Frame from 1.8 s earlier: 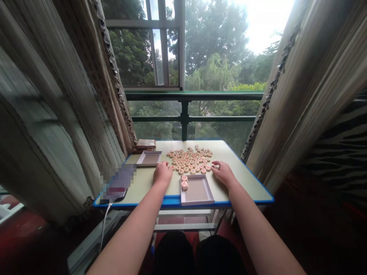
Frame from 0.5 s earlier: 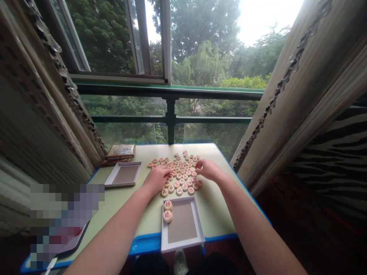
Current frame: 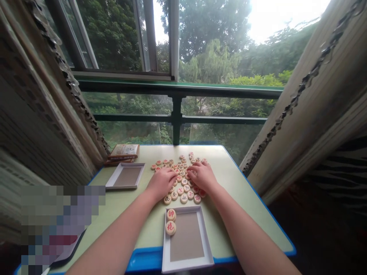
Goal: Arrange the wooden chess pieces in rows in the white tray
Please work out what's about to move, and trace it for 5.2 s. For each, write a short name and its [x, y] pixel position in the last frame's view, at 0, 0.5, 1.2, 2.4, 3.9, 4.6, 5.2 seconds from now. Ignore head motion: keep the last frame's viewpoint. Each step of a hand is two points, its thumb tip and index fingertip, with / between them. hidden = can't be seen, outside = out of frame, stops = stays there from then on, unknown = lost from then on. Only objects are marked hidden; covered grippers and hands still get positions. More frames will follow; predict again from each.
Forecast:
white tray: [186, 238] [186, 238] [186, 238] [186, 238] [183, 237] [186, 235] [187, 227]
round wooden chess piece with red character: hidden hidden hidden [181, 242] [168, 243] [169, 239] [169, 239]
left hand: [176, 176]/[178, 178] [178, 174]/[180, 175] [172, 169]/[173, 171] [160, 202]/[163, 200] [167, 269]/[168, 207] [167, 273]/[168, 207] [168, 263]/[168, 208]
right hand: [188, 171]/[188, 170] [193, 170]/[193, 171] [189, 174]/[191, 173] [181, 243]/[181, 242] [168, 234]/[168, 231] [209, 204]/[205, 198] [208, 189]/[203, 184]

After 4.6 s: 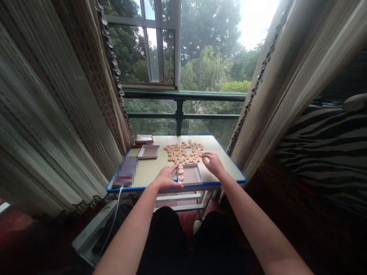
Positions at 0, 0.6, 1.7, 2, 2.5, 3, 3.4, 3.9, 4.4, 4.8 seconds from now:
left hand: [182, 186]/[179, 163] [181, 184]/[179, 164] [180, 176]/[175, 162] [179, 172]/[174, 161] [174, 166]/[171, 162] [168, 154]/[171, 152] [170, 155]/[173, 155] [169, 157]/[173, 157] [170, 159]/[173, 156] [166, 159]/[170, 154]

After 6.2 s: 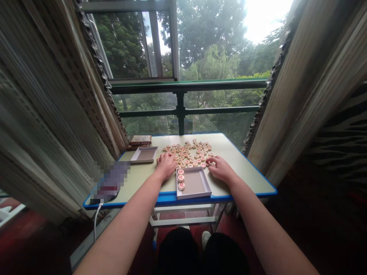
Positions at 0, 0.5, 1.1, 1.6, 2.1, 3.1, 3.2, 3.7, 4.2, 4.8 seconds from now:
round wooden chess piece with red character: hidden hidden hidden hidden hidden [208, 161] [207, 161] [201, 165] [183, 184] [183, 183]
left hand: [175, 160]/[176, 153] [167, 155]/[169, 148] [174, 151]/[175, 151] [170, 151]/[173, 147] [173, 150]/[174, 149] [178, 153]/[180, 155] [179, 154]/[180, 156] [176, 149]/[177, 150] [174, 161]/[175, 166] [172, 160]/[173, 166]
right hand: [211, 167]/[205, 163] [211, 166]/[206, 162] [207, 161]/[206, 155] [207, 161]/[206, 158] [212, 155]/[212, 154] [206, 159]/[205, 159] [206, 159]/[205, 160] [199, 165]/[200, 163] [179, 189]/[180, 190] [179, 187]/[181, 188]

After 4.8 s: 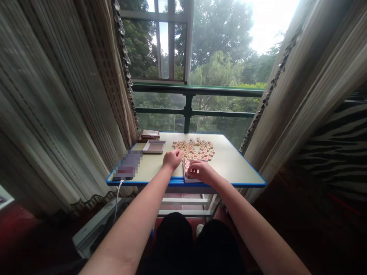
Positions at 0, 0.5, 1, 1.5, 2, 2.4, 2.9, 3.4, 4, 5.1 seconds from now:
round wooden chess piece with red character: hidden hidden [201, 154] [204, 153] [197, 168] [197, 172] [197, 174] [194, 177] [192, 177] [187, 178]
right hand: [187, 173]/[189, 175] [202, 151]/[201, 152] [202, 155]/[202, 155] [203, 152]/[203, 152] [198, 169]/[197, 167] [198, 173]/[197, 172] [200, 177]/[197, 172] [197, 179]/[195, 175] [195, 176]/[196, 174] [195, 176]/[192, 178]

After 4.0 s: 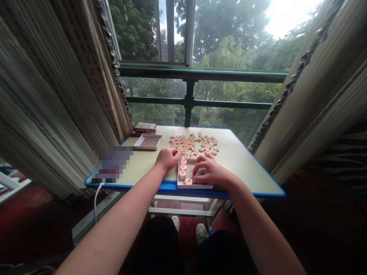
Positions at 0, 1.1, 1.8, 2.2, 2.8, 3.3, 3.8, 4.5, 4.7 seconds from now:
right hand: [192, 180]/[194, 177] [190, 182]/[188, 183] [198, 157]/[195, 159] [199, 154]/[197, 159] [209, 155]/[205, 155] [207, 154]/[203, 152] stops

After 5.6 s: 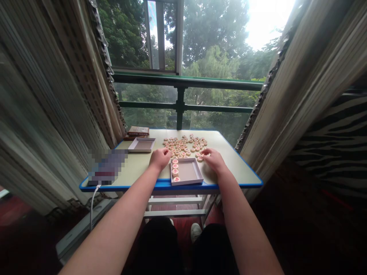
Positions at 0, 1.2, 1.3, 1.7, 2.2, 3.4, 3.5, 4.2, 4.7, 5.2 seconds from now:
round wooden chess piece with red character: hidden hidden hidden hidden hidden hidden hidden [196, 148] [179, 166] [177, 176]
left hand: [170, 151]/[170, 156] [170, 151]/[170, 156] [169, 151]/[170, 156] [169, 151]/[170, 156] [169, 150]/[170, 155] [168, 150]/[169, 153] [166, 149]/[169, 153] [158, 149]/[161, 143] [160, 147]/[161, 141] [160, 146]/[161, 142]
right hand: [203, 156]/[200, 154] [197, 154]/[199, 152] [198, 154]/[199, 154] [204, 154]/[197, 154] [209, 153]/[205, 149] [198, 153]/[196, 151] [198, 152]/[196, 150] [196, 149]/[195, 149] [178, 171]/[178, 168] [177, 180]/[178, 176]

